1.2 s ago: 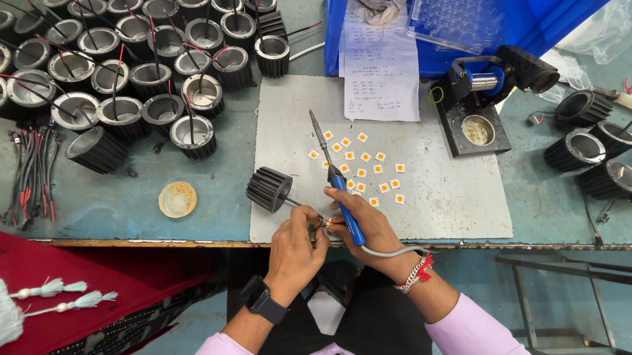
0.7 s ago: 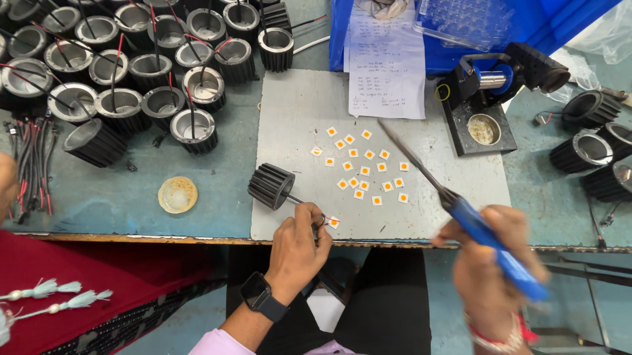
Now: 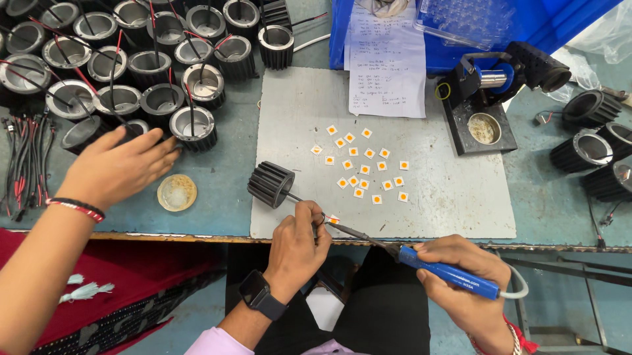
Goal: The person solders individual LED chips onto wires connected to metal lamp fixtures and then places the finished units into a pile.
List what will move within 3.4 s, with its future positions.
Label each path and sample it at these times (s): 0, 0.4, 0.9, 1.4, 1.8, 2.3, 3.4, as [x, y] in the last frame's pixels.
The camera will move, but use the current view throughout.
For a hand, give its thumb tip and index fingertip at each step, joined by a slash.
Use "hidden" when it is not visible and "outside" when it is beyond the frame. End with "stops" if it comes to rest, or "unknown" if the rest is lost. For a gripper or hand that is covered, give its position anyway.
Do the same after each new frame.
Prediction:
blue-handled soldering iron: [407, 256] [404, 254] [407, 255] [400, 258] [446, 256] [603, 211] [581, 89]
black finned lamp fixture with wire: [271, 183] [271, 184] [272, 185] [271, 185] [269, 185] [271, 187] [258, 169]
left hand: [321, 226]/[315, 209] [321, 228]/[316, 210] [322, 227]/[317, 209] [322, 227]/[317, 209] [321, 227]/[317, 209] [323, 226]/[316, 202] [265, 185]/[256, 163]
right hand: [421, 272]/[421, 256] [422, 270]/[419, 255] [422, 270]/[421, 255] [417, 276]/[412, 262] [467, 273]/[470, 256] [612, 237]/outside [454, 180]/[461, 155]

